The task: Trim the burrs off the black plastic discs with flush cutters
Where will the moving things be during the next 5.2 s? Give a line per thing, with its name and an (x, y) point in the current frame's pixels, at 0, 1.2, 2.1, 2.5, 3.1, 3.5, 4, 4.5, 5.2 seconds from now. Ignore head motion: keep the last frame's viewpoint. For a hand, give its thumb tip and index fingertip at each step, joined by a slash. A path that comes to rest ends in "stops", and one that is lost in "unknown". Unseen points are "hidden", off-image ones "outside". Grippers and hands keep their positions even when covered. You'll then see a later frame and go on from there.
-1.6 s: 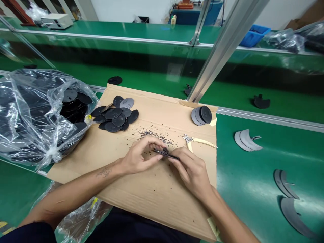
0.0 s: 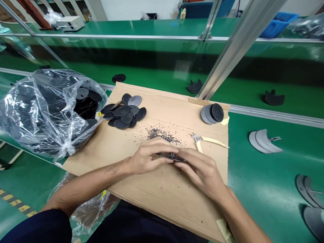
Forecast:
flush cutters with cream handles: (200, 140) (186, 154) (186, 155) (188, 149) (191, 152) (187, 154) (185, 153) (186, 155) (191, 147)
black plastic disc assembly: (172, 157) (165, 151) (166, 151) (163, 149) (168, 142) (167, 147) (167, 150) (169, 152) (168, 149)
left hand: (173, 160)/(179, 150) (172, 153)/(176, 145) (171, 155)/(176, 146) (169, 149)/(176, 140) (168, 144)/(169, 136) (166, 146)/(174, 143) (163, 147)/(176, 145) (167, 149)/(177, 146) (168, 151)/(177, 134)
right hand: (178, 161)/(173, 152) (185, 158)/(181, 143) (185, 156)/(181, 147) (186, 150)/(186, 141) (188, 154)/(181, 144) (184, 158)/(181, 145) (186, 152)/(183, 143) (187, 154)/(181, 146) (191, 147)/(189, 135)

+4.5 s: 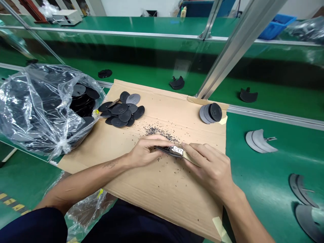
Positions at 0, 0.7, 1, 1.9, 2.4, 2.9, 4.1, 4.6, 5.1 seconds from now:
flush cutters with cream handles: (183, 154) (189, 146) (197, 143) (201, 144) (204, 144) (199, 141) stops
black plastic disc assembly: (167, 151) (166, 148) (166, 141) (169, 69) (154, 76) stops
black curved plastic assembly with stem: (177, 84) (177, 84) (177, 84) (177, 84) (178, 79) (198, 141) (175, 153) (176, 158) (177, 159)
left hand: (165, 148)/(175, 145) (166, 150)/(175, 133) (166, 143)/(168, 137) (156, 77)/(157, 72) (181, 74)/(178, 72) (189, 142)/(191, 132) (176, 157)/(181, 151) (174, 156)/(179, 150) (176, 158)/(181, 154)
right hand: (184, 153)/(179, 145) (189, 146)/(187, 134) (195, 142)/(197, 136) (199, 144)/(202, 139) (199, 141)/(203, 135) (202, 145)/(195, 139) (184, 160)/(179, 156) (184, 162)/(177, 158) (184, 163)/(177, 158)

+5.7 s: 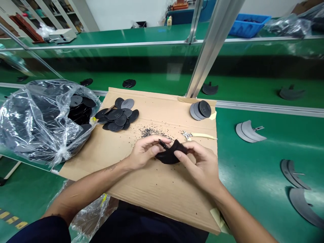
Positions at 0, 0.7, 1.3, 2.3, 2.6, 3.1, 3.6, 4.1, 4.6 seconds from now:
black curved plastic assembly with stem: (171, 154) (170, 157) (169, 154) (166, 157) (169, 156) (171, 156) (168, 146) stops
left hand: (161, 148)/(169, 141) (163, 144)/(168, 143) (162, 140)/(164, 140) (162, 143)/(166, 140) (151, 133)/(167, 137) (168, 154)/(170, 137) (164, 141)/(162, 134) (167, 141)/(160, 143) (165, 142)/(163, 145)
right hand: (176, 149)/(176, 150) (174, 147)/(176, 152) (177, 146)/(175, 149) (170, 147)/(175, 154) (172, 145)/(176, 151) (172, 145)/(174, 149) (171, 155)/(165, 143) (174, 151)/(166, 146) (179, 141)/(174, 142)

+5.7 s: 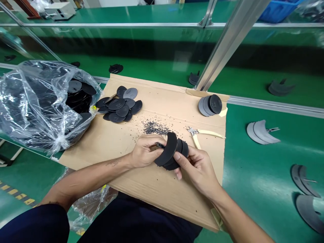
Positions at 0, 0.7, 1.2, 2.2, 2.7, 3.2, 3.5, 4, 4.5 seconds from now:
black curved plastic assembly with stem: (172, 152) (177, 146) (178, 144) (176, 148) (175, 150) (173, 148) (172, 153) (170, 154) (165, 159)
black plastic disc: (136, 107) (136, 107) (136, 107) (167, 135) (171, 143) (169, 146) (166, 149) (165, 152) (163, 159)
left hand: (172, 151)/(170, 151) (169, 138)/(175, 133) (171, 141)/(174, 125) (162, 135)/(165, 124) (162, 140)/(176, 136) (170, 150)/(175, 139) (167, 150)/(176, 144) (170, 155)/(174, 148) (167, 154)/(173, 154)
right hand: (172, 151)/(174, 161) (185, 139)/(180, 156) (178, 139)/(174, 141) (177, 143)/(177, 144) (173, 145)/(175, 148) (174, 149)/(172, 147) (181, 152)/(173, 153) (173, 152)/(170, 153) (170, 154)/(167, 146)

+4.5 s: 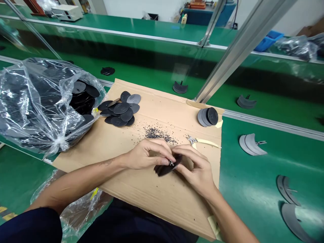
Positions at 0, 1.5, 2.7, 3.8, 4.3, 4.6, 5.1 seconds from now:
flush cutters with cream handles: (196, 142) (187, 152) (188, 149) (181, 154) (180, 155) (180, 156) (187, 144)
black curved plastic assembly with stem: (169, 166) (167, 146) (164, 148) (167, 152) (166, 153) (167, 152) (169, 144)
black plastic disc: (167, 166) (165, 145) (164, 147) (166, 150) (165, 152) (165, 151) (167, 144)
left hand: (171, 162)/(176, 161) (168, 150)/(173, 142) (168, 153)/(175, 142) (166, 154)/(158, 145) (166, 158)/(160, 149) (167, 157)/(161, 148) (166, 147)/(169, 132)
right hand: (173, 162)/(170, 153) (185, 156)/(183, 140) (187, 150)/(187, 142) (182, 155)/(181, 143) (181, 156)/(179, 145) (182, 155)/(180, 148) (189, 146)/(190, 138)

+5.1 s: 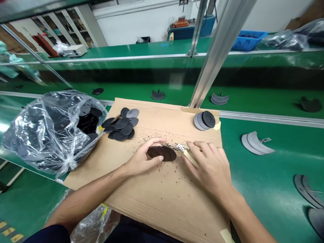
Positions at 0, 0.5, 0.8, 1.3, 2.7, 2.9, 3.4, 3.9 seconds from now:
black curved plastic assembly with stem: (162, 153) (138, 83) (135, 95) stops
black plastic disc: (160, 153) (137, 83) (134, 95) stops
black curved plastic assembly with stem: (157, 96) (157, 96) (157, 96) (157, 96) (176, 158) (176, 160) (172, 166) (172, 169)
black plastic disc: hidden hidden hidden hidden (179, 159) (179, 159) (170, 163) (168, 167)
left hand: (164, 157)/(166, 142) (140, 91)/(141, 89) (132, 93)/(134, 92) unknown
right hand: (186, 153)/(187, 145) (190, 149)/(192, 145) (189, 150)/(193, 145) (190, 151)/(191, 142) (182, 162)/(179, 164) (180, 161)/(180, 165) (181, 168)/(173, 164) (179, 171)/(169, 166)

